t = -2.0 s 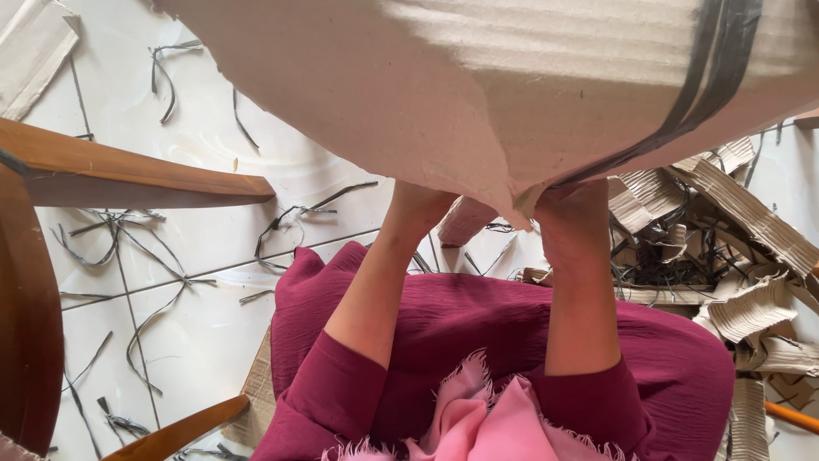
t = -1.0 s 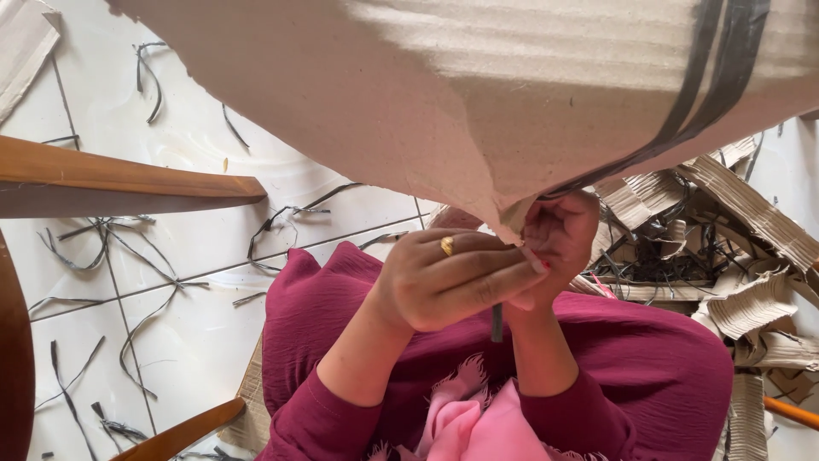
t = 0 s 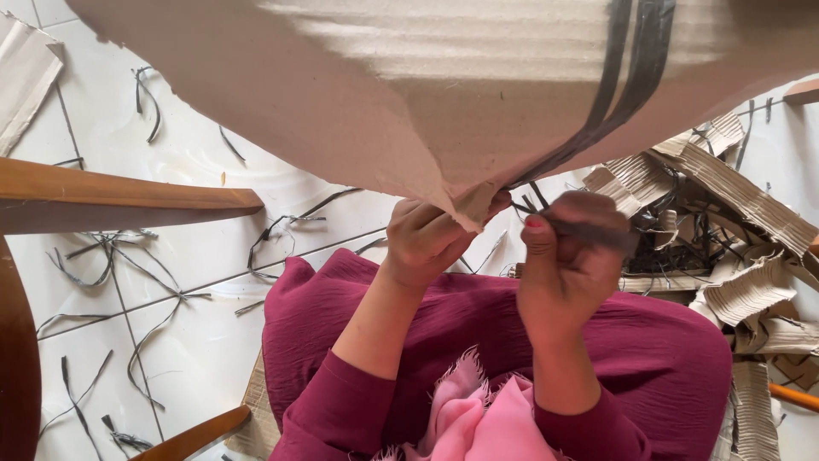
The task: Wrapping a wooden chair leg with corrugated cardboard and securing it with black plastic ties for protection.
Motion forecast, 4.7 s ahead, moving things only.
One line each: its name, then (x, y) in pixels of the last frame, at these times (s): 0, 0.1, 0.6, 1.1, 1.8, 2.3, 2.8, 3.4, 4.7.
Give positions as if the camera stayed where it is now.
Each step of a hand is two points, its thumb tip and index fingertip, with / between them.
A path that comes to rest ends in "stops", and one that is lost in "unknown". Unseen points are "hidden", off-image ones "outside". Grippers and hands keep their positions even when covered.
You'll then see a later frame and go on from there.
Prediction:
black plastic tie: (544, 215) (549, 211) (534, 212) (530, 217) (521, 222) (507, 216) (519, 210) (457, 249) (514, 195)
left hand: (485, 198)/(486, 213) (491, 197)/(496, 209) (519, 199)/(535, 195) (521, 200)/(533, 196) (502, 209)/(517, 226) (484, 209)/(497, 232) (476, 214)/(495, 230) (428, 231)/(467, 232) (443, 205)/(440, 213)
right hand: (535, 213)/(560, 216) (546, 219)/(596, 199) (543, 227)/(577, 203) (555, 193)/(549, 189) (550, 205)/(540, 199) (540, 220)/(550, 189) (582, 200)/(566, 188) (583, 180)/(576, 189) (533, 175)/(524, 184)

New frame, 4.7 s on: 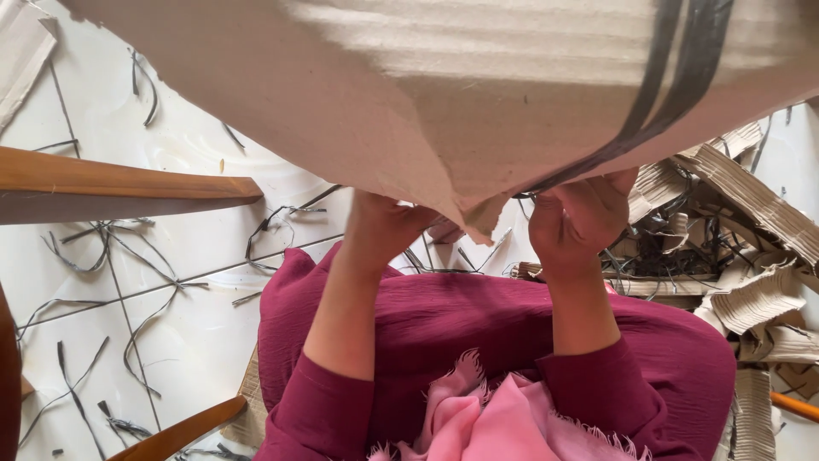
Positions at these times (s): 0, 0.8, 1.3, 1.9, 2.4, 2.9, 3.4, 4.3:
black plastic tie: (525, 197) (531, 202) (503, 222) (534, 212) (549, 206) (527, 208) (540, 222) (555, 186)
left hand: (449, 205)/(445, 214) (487, 199)/(484, 214) (497, 185)/(481, 217) (523, 203)/(515, 189) (529, 197)/(519, 183) (533, 192)/(517, 170) (542, 195)/(519, 166) (515, 203)/(503, 178)
right hand: (545, 176)/(534, 186) (538, 190)/(535, 190) (536, 178)/(530, 181) (596, 197)/(577, 206) (549, 268)/(540, 253) (538, 224)/(532, 208) (561, 211)/(559, 200) (540, 192)/(565, 177)

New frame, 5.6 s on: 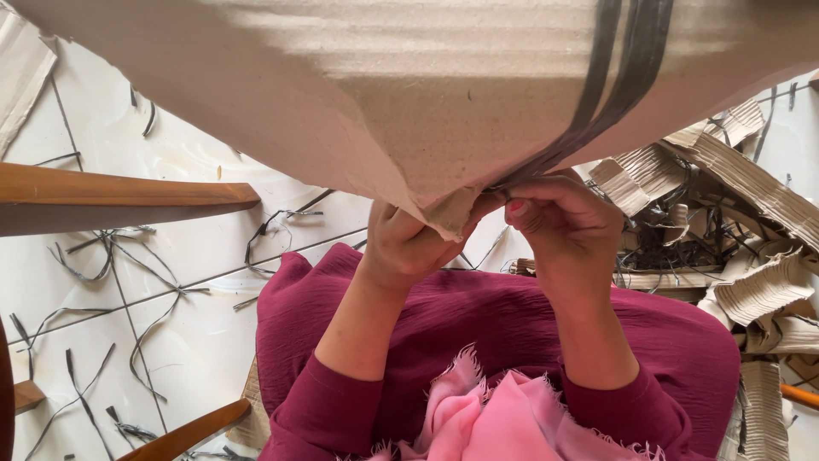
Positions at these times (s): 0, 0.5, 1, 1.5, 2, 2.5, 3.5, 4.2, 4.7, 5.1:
black plastic tie: (503, 193) (499, 191) (484, 186) (484, 186) (484, 186) (484, 186) (484, 186) hidden hidden hidden
black plastic tie: hidden hidden hidden (532, 203) (522, 202) (607, 203) (587, 232) (509, 181) (509, 182) (429, 248)
left hand: (474, 194)/(479, 198) (458, 198)/(439, 213) (556, 308)/(579, 305) (489, 346)/(487, 326) (488, 337)/(483, 319) (561, 270)/(554, 209) (409, 191)/(413, 195) (394, 184)/(402, 187) (390, 182)/(401, 184) (442, 231)/(452, 230)
right hand: (510, 196)/(515, 193) (539, 160)/(554, 167) (581, 284)/(576, 255) (534, 243)/(535, 233) (528, 210)/(529, 211) (593, 220)/(586, 209) (589, 232)/(587, 225) (514, 170)/(514, 186) (504, 188)/(520, 208) (504, 208)/(507, 201)

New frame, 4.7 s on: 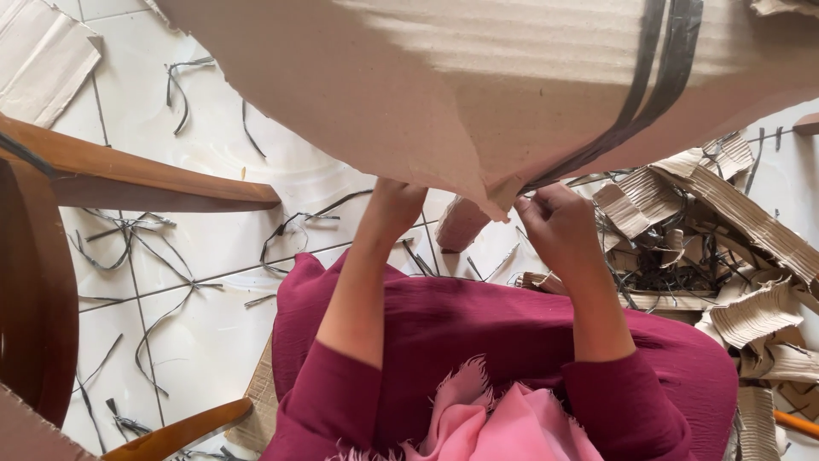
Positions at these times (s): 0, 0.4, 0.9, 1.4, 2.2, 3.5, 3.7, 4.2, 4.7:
black plastic tie: (527, 196) (456, 249) (512, 225) (503, 237) (494, 253) (454, 238) (512, 205) (526, 205) (522, 220)
left hand: (415, 190)/(423, 193) (470, 234)/(479, 232) (496, 219)/(499, 221) (490, 231)/(491, 234) (485, 233)/(477, 252) (488, 249)/(464, 226) (466, 230)/(450, 241) (501, 219)/(503, 220) (515, 206)/(507, 206)
right hand: (521, 202)/(535, 221) (523, 218)/(527, 212) (509, 252)/(513, 251) (520, 234)/(521, 232) (506, 246)/(512, 239) (528, 183)/(523, 212) (525, 183)/(518, 212) (544, 196)/(534, 223) (520, 246)/(522, 252)

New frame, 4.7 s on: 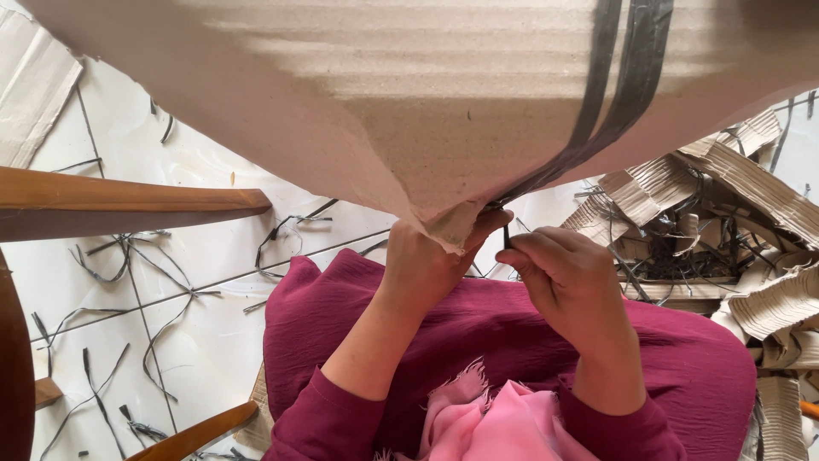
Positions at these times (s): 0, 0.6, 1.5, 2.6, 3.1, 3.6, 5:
black plastic tie: (504, 225) (509, 246) (504, 222) (499, 215) (500, 209) (496, 219) (483, 204)
left hand: (498, 209)/(489, 209) (487, 202)/(483, 209) (495, 217)/(483, 224) (485, 205)/(477, 229) (498, 214)/(478, 223) (473, 214)/(463, 232) (496, 327)/(491, 290)
right hand: (506, 250)/(510, 255) (532, 208)/(501, 214) (506, 209)/(515, 208) (511, 213)/(502, 223) (507, 211)/(498, 218) (500, 231)/(499, 237) (569, 304)/(563, 281)

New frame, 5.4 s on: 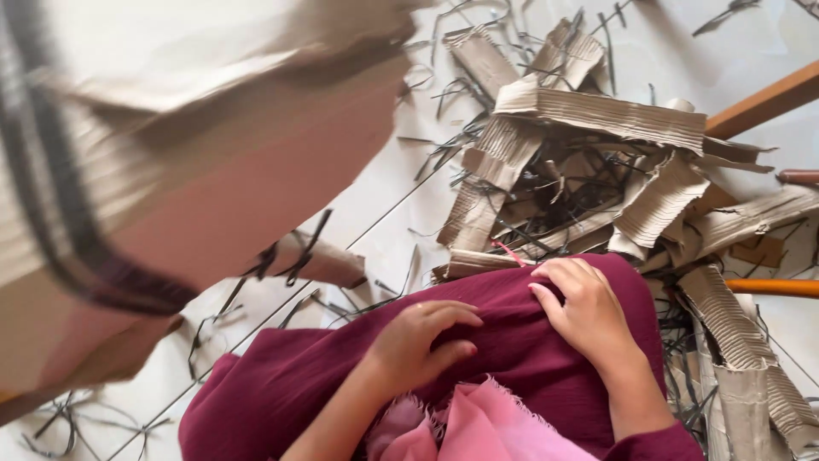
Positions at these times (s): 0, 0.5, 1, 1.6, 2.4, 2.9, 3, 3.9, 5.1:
black plastic tie: hidden hidden hidden (524, 190) (438, 249) (458, 221) (449, 232) (382, 252) (340, 300)
right hand: (532, 288)/(534, 276) (533, 229)/(545, 225) (553, 196)/(550, 179) (520, 198)/(526, 183) (442, 304)/(435, 302) (462, 242)/(466, 232) (445, 242)/(451, 239) (379, 243)/(381, 252) (363, 279)/(356, 288)

